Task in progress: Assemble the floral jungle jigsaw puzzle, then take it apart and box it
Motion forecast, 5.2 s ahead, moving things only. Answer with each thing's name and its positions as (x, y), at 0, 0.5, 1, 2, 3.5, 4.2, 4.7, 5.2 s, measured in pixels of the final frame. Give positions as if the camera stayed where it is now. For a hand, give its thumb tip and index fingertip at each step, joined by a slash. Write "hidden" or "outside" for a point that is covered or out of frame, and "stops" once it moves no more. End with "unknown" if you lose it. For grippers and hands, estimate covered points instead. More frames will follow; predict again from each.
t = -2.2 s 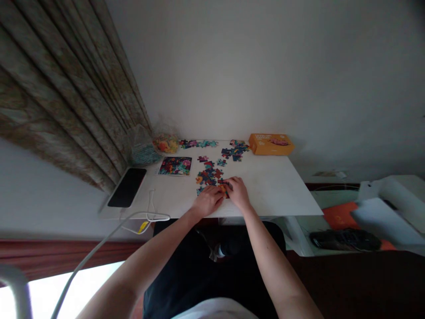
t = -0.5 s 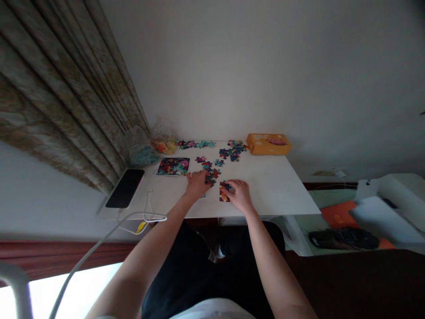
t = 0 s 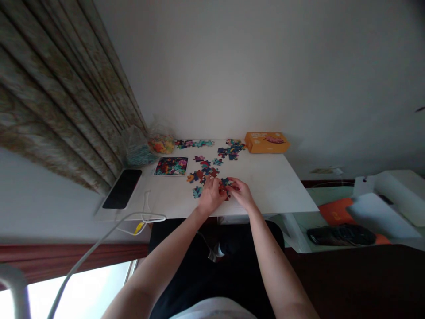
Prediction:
dark teal puzzle piece: (225, 183) (232, 176) (228, 171) (229, 173) (230, 170) (230, 170) (233, 166) (233, 167)
navy blue puzzle piece: hidden (206, 182) (206, 182) (206, 182) (209, 178) (215, 173) (237, 170) (224, 176)
left hand: (221, 190)/(223, 184) (224, 205)/(228, 198) (227, 207)/(232, 197) (192, 183)/(194, 177) (208, 182)/(207, 177) (219, 182)/(219, 173) (225, 206)/(230, 196) (221, 204)/(227, 199)
right hand: (226, 186)/(226, 180) (234, 175)/(233, 172) (230, 169)/(229, 168) (226, 174)/(226, 171) (226, 172)/(227, 174) (229, 172)/(230, 173) (231, 170)/(233, 171) (224, 177)/(226, 174)

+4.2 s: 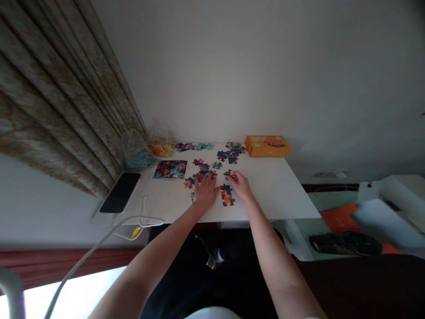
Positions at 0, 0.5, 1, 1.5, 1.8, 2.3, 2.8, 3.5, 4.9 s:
navy blue puzzle piece: (214, 177) (235, 174) (223, 180) (222, 182) (222, 182) (221, 183) (220, 183) stops
orange and purple puzzle piece: (188, 183) (188, 183) (188, 183) (188, 183) (188, 183) (188, 183) (195, 181) (204, 177) (222, 178)
left hand: (218, 187)/(217, 177) (223, 211)/(229, 201) (219, 209)/(226, 204) (220, 213)/(226, 205) (220, 213)/(226, 205) (220, 212)/(226, 205) (193, 186)/(191, 178) (208, 178)/(209, 176) (226, 211)/(226, 199)
right hand: (227, 176)/(229, 177) (230, 173)/(232, 175) (222, 181)/(225, 177) (221, 181)/(222, 180) (221, 181)/(221, 182) (221, 183)/(218, 182) (219, 185)/(219, 180) (222, 182)/(222, 179) (224, 178)/(224, 173)

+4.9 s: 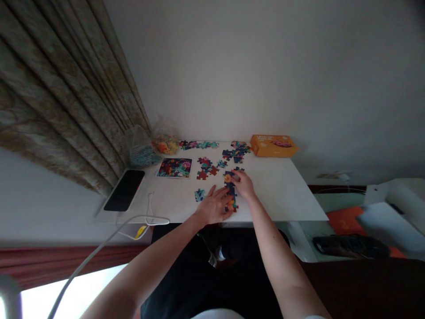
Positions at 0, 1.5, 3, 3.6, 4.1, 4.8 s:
dark teal puzzle piece: (238, 169) (237, 174) (221, 183) stops
left hand: (232, 212)/(233, 199) (220, 183)/(224, 174) (216, 184)/(217, 180) (222, 191)/(228, 187) (222, 191)/(227, 187) (200, 178)/(203, 171)
right hand: (230, 177)/(229, 173) (236, 175)/(238, 173) (228, 184)/(226, 181) stops

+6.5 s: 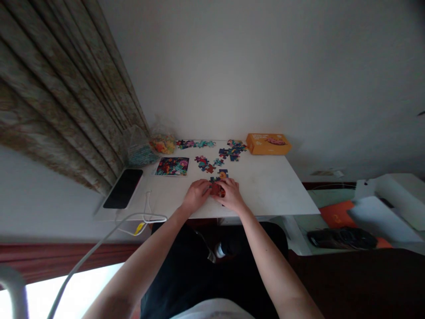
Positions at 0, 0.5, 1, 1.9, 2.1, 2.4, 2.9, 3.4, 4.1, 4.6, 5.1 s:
rust red puzzle piece: (210, 168) (210, 168) (210, 168) (210, 168) (210, 168) (210, 168) (210, 168) (209, 168) (224, 179) (223, 180) (217, 187)
left hand: (209, 190)/(213, 186) (211, 196)/(217, 192) (212, 196)/(219, 193) (214, 196)/(222, 192) (214, 197)/(223, 192) (214, 197)/(224, 192) (214, 197)/(223, 193) (215, 198)/(223, 193) (215, 194)/(218, 189) (222, 185)/(221, 176) (213, 185)/(217, 179)
right hand: (212, 195)/(213, 184) (223, 186)/(218, 182) (223, 184)/(218, 180) (226, 186)/(219, 182) (226, 186)/(220, 182) (226, 186)/(219, 182) (219, 176)/(216, 174) (209, 172)/(211, 164) (226, 177)/(227, 174) (229, 180)/(232, 183) (222, 184)/(218, 181)

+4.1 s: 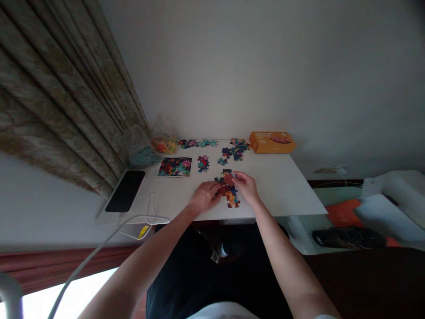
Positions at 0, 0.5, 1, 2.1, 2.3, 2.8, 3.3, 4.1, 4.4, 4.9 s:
orange and blue joined puzzle section: (232, 198) (233, 198) (231, 198) (231, 198) (231, 198) (231, 198) (231, 198) (229, 197) (229, 197) (227, 189)
rust red puzzle piece: (229, 179) (228, 180) (221, 187) (224, 198) (224, 198) (224, 197) (223, 197) (222, 200) (221, 198) (219, 191)
left hand: (220, 195)/(223, 189) (227, 185)/(225, 176) (218, 185)/(222, 179) (220, 213)/(226, 206) (221, 214)/(226, 205) (226, 220)/(229, 205) (226, 219)/(229, 204) (199, 197)/(202, 190) stops
right hand: (231, 178)/(231, 174) (234, 180)/(237, 183) (227, 184)/(222, 181) (226, 185)/(223, 182) (226, 185)/(223, 182) (226, 185)/(223, 183) (226, 185)/(224, 184) (222, 190)/(222, 183) (221, 190)/(221, 184) (220, 183)/(218, 177)

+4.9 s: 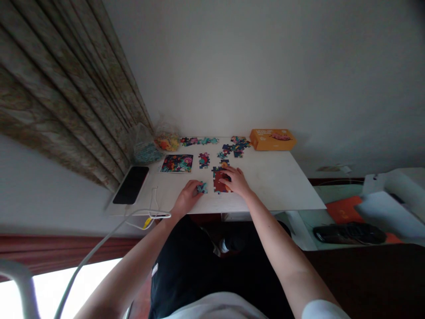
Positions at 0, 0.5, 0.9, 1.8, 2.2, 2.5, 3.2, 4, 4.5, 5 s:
teal leaf-patterned puzzle piece: (222, 156) (222, 156) (222, 156) (223, 153) (222, 154) (226, 159) (233, 172) (222, 192) stops
left hand: (200, 192)/(203, 186) (202, 193)/(205, 185) (202, 194)/(205, 190) (220, 158)/(223, 150) (217, 154)/(221, 148) (220, 160)/(222, 154) (216, 187)/(223, 185) (217, 185)/(224, 181) stops
right hand: (220, 179)/(219, 173) (221, 178)/(221, 173) (221, 178)/(222, 174) (223, 174)/(224, 173) (224, 173)/(224, 172) (230, 169)/(231, 164) (235, 167)/(233, 168) (222, 188)/(222, 187) stops

